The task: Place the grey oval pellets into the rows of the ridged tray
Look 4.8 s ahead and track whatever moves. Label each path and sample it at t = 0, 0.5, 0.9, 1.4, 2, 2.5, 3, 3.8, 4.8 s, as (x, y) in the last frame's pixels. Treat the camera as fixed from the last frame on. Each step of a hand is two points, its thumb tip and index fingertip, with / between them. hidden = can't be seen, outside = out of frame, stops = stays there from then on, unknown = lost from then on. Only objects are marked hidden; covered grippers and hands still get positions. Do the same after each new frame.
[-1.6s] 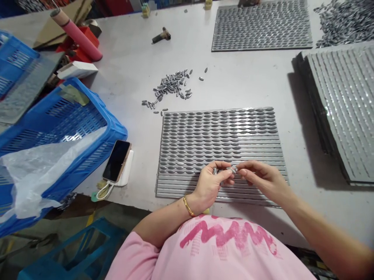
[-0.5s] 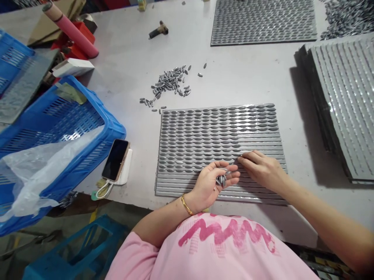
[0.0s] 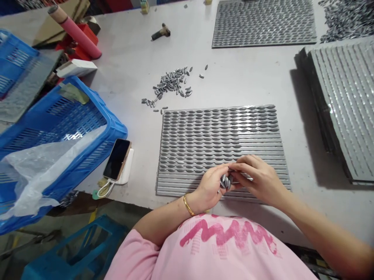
handful of grey oval pellets: (226, 181) (228, 184) (227, 184) (223, 184) (225, 184) (227, 187) (225, 188) (226, 184) (215, 181)
grey oval pellet: hidden (236, 172) (239, 175) (236, 163) hidden hidden hidden hidden hidden
grey oval pellet: hidden hidden hidden hidden hidden (242, 175) (237, 167) hidden hidden
left hand: (234, 168)/(240, 167) (237, 168)/(240, 175) (244, 175)/(235, 180) (232, 182)/(230, 171) (231, 179)/(231, 168) (239, 180)/(239, 176) (235, 192)/(234, 180) (229, 166)/(235, 169) (224, 174)/(221, 169)
right hand: (236, 172)/(228, 168) (243, 176)/(238, 174) (247, 184)/(238, 178) (246, 168)/(236, 167) (241, 177)/(232, 171) (249, 178)/(243, 177) (243, 169)/(240, 169) (239, 182)/(231, 175) (246, 183)/(235, 180)

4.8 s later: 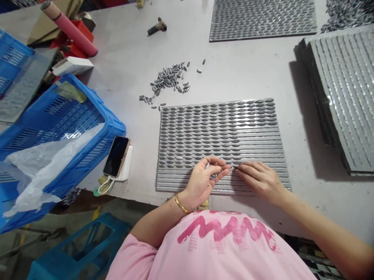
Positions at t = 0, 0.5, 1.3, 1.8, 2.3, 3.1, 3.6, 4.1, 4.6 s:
handful of grey oval pellets: (213, 175) (217, 173) (225, 168) (225, 166) (223, 164) (220, 159) (224, 158) (220, 159) (226, 166)
grey oval pellet: hidden hidden (237, 161) (241, 127) (238, 128) (238, 129) hidden hidden hidden
left hand: (222, 168)/(219, 163) (222, 162)/(222, 160) (234, 155)/(233, 153) (232, 156)/(231, 153) (231, 153)/(231, 150) (225, 146)/(226, 144) (228, 143)/(233, 143) (222, 148)/(226, 142) (231, 152)/(238, 153)
right hand: (244, 177)/(233, 175) (244, 176)/(232, 173) (247, 164)/(238, 163) (245, 129)/(241, 130) (250, 130)/(241, 130) (248, 130)/(243, 133) (237, 159)/(227, 155) (249, 136)/(246, 136) (247, 133)/(242, 135)

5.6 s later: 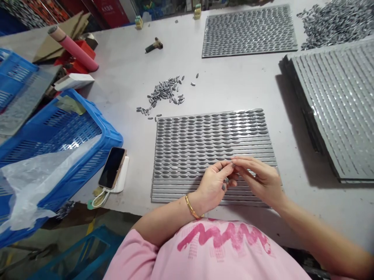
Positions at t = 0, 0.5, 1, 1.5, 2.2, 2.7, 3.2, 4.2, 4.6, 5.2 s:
handful of grey oval pellets: (225, 183) (216, 179) (219, 177) (225, 181) (217, 177) (216, 178) (218, 177) (222, 184) stops
grey oval pellet: (233, 161) (235, 147) (234, 146) hidden hidden hidden hidden hidden hidden hidden
left hand: (237, 166)/(235, 168) (220, 168)/(222, 164) (216, 159)/(230, 161) (221, 156)/(238, 162) (225, 171)/(226, 162) (220, 164)/(227, 162) (221, 166)/(224, 166) (231, 179)/(230, 170) (230, 171)/(230, 170) (236, 173)/(231, 172)
right hand: (241, 170)/(232, 164) (243, 149)/(236, 148) (245, 151)/(234, 148) (232, 172)/(224, 174) (247, 154)/(241, 153) (243, 153)/(237, 153) (245, 154)/(238, 153) (246, 161)/(241, 160) (246, 158)/(238, 156) (245, 172)/(238, 165)

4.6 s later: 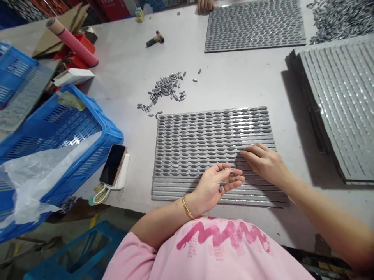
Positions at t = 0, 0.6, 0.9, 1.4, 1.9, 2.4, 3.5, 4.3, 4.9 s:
handful of grey oval pellets: (222, 184) (223, 186) (222, 182) (221, 174) (224, 173) (233, 183) hidden hidden hidden
grey oval pellet: hidden (242, 168) (241, 167) (240, 157) hidden hidden hidden hidden hidden
left hand: (231, 170)/(231, 169) (238, 172)/(232, 171) (233, 166)/(230, 167) (223, 169)/(225, 162) (239, 173)/(243, 169) (237, 177)/(241, 168) (238, 170)/(232, 174) (238, 178)/(234, 176) (231, 169)/(231, 170)
right hand: (248, 157)/(240, 155) (247, 172)/(240, 165) (252, 171)/(244, 170) (251, 161)/(241, 160) (238, 174)/(228, 167) (244, 180)/(234, 178) (249, 175)/(242, 169) (252, 176)/(247, 175) (248, 171)/(241, 170)

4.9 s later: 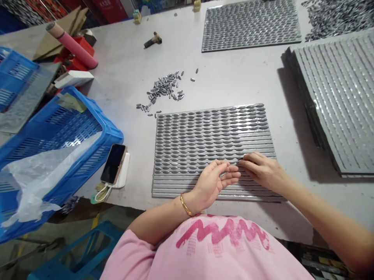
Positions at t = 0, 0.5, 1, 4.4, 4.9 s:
second handful of grey oval pellets: hidden hidden hidden (140, 97) (150, 99)
left hand: (228, 165)/(228, 166) (223, 157)/(232, 162) (218, 160)/(221, 160) (132, 87)/(141, 89) (147, 87)/(151, 89)
right hand: (245, 167)/(239, 166) (237, 182)/(227, 178) (250, 173)/(238, 169) (274, 161)/(273, 154) (273, 160)/(272, 155)

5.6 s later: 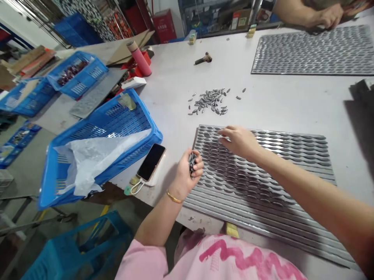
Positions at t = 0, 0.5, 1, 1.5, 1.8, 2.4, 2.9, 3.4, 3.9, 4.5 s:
second handful of grey oval pellets: (192, 163) (201, 176) (253, 193) (265, 201) (269, 209) (269, 215) (283, 210) (294, 206) (293, 201) (290, 192)
grey oval pellet: hidden hidden (271, 177) (310, 203) (291, 205) (288, 202) hidden hidden hidden hidden
grey oval pellet: hidden hidden hidden hidden hidden hidden (312, 199) (317, 192) (309, 163) (305, 161)
left hand: (193, 148)/(196, 153) (205, 164)/(206, 162) (271, 180)/(265, 183) (278, 191)/(279, 191) (282, 200)/(273, 197) (289, 206)/(278, 204) (305, 200)/(298, 197) (320, 196)/(308, 195) (307, 191)/(299, 185) (296, 178)/(295, 173)
right hand: (222, 137)/(219, 135) (207, 132)/(205, 134) (276, 179)/(270, 175) (322, 210)/(316, 206) (304, 212)/(293, 208) (302, 210)/(289, 206) (323, 208)/(315, 196) (325, 197)/(315, 193) (320, 170)/(306, 168) (315, 169)/(302, 165)

